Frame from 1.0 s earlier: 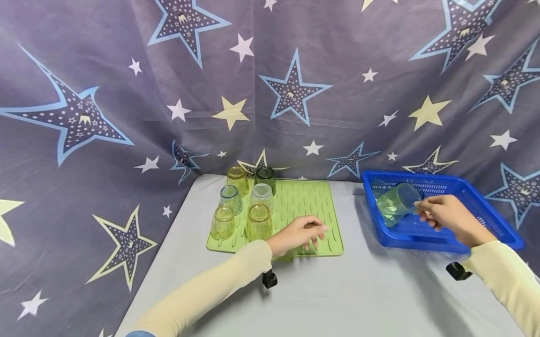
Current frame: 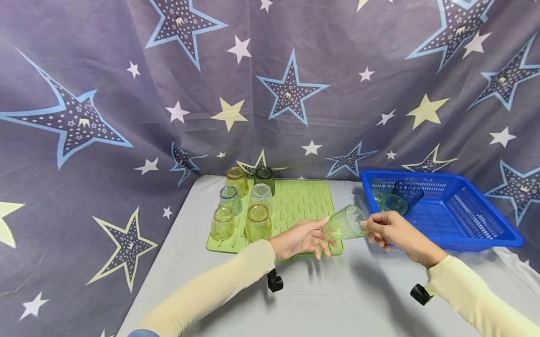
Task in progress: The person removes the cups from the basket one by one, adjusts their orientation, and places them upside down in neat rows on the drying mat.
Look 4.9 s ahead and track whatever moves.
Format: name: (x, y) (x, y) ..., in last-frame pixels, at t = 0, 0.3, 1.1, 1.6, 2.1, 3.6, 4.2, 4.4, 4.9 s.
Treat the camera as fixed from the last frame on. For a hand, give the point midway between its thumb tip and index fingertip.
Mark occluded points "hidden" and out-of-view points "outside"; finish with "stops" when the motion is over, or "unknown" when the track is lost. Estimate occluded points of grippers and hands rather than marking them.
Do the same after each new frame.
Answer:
light green glass cup: (345, 224) (339, 225) (325, 205) (307, 191) (292, 185) stops
left hand: (324, 225) (324, 223) (309, 199) (298, 181) (288, 179) (289, 179) (285, 177) (284, 174) (299, 178)
right hand: (356, 229) (351, 231) (375, 227) (375, 229) (378, 229) stops

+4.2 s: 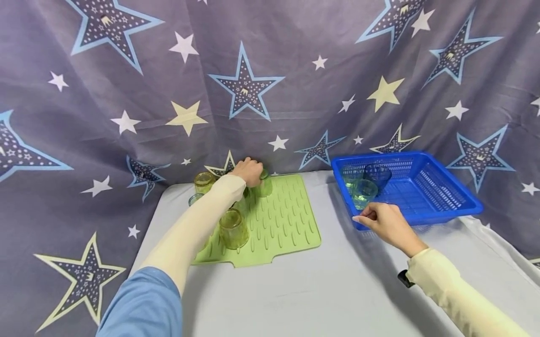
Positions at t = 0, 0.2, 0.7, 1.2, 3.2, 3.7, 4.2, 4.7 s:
left hand: (255, 176) (254, 174) (268, 176) (296, 207) (315, 274) (308, 257) (303, 246) (301, 233)
right hand: (350, 219) (349, 219) (349, 215) (359, 195) unknown

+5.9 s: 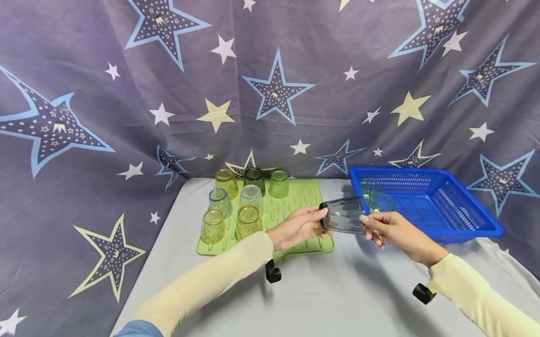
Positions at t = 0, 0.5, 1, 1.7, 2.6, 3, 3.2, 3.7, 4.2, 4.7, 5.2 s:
dark gray glass cup: (343, 215) (335, 218) (321, 211) (296, 201) (280, 200) stops
left hand: (324, 211) (312, 210) (304, 201) (287, 188) (274, 199) (275, 198) (276, 196) (278, 184) (289, 190) (304, 222) (319, 250)
right hand: (355, 224) (366, 227) (366, 228) (367, 228) (368, 227) (368, 228) (368, 227) (368, 223) (368, 213) (377, 203) (388, 204)

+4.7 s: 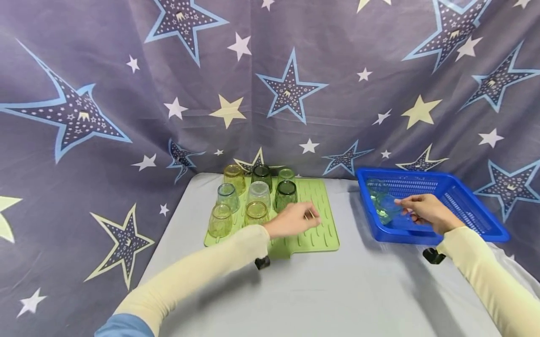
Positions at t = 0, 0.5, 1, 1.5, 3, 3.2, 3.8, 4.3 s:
light green glass cup: (388, 209) (388, 209) (388, 209) (390, 209) (387, 196) (373, 201) (350, 214) (344, 217)
left hand: (313, 220) (327, 247) (330, 252) (327, 252) (322, 229) (324, 225) (326, 213) (326, 214)
right hand: (385, 204) (395, 206) (389, 212) (391, 214) (393, 205) (381, 209) (361, 221) (357, 223)

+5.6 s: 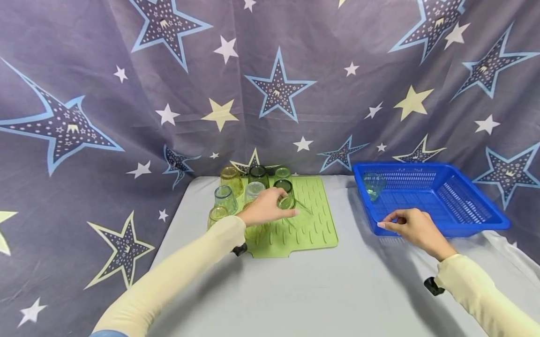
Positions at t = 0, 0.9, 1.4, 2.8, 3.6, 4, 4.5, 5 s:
light green glass cup: (294, 212) (287, 223) stops
left hand: (287, 203) (285, 214) (286, 214) (335, 232) (330, 240) (328, 240) stops
right hand: (373, 223) (373, 223) (372, 223) (384, 189) (382, 188) (374, 188) (375, 194) (386, 193)

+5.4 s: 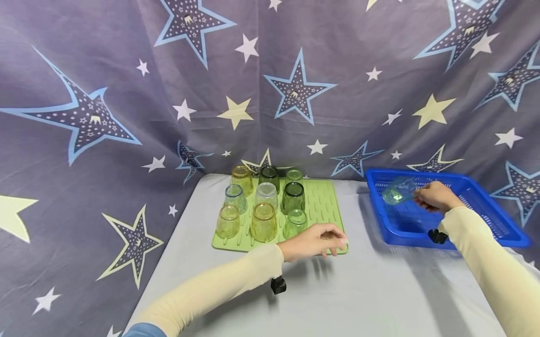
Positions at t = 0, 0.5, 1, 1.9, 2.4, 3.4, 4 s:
light green glass cup: (400, 191) (394, 193) (362, 213) (349, 217) (332, 198) (323, 200) (322, 202)
left hand: (339, 241) (339, 230) (337, 218) (329, 208) (319, 188) (318, 194) (317, 200)
right hand: (403, 198) (399, 201) (375, 218) (385, 223) (389, 230) stops

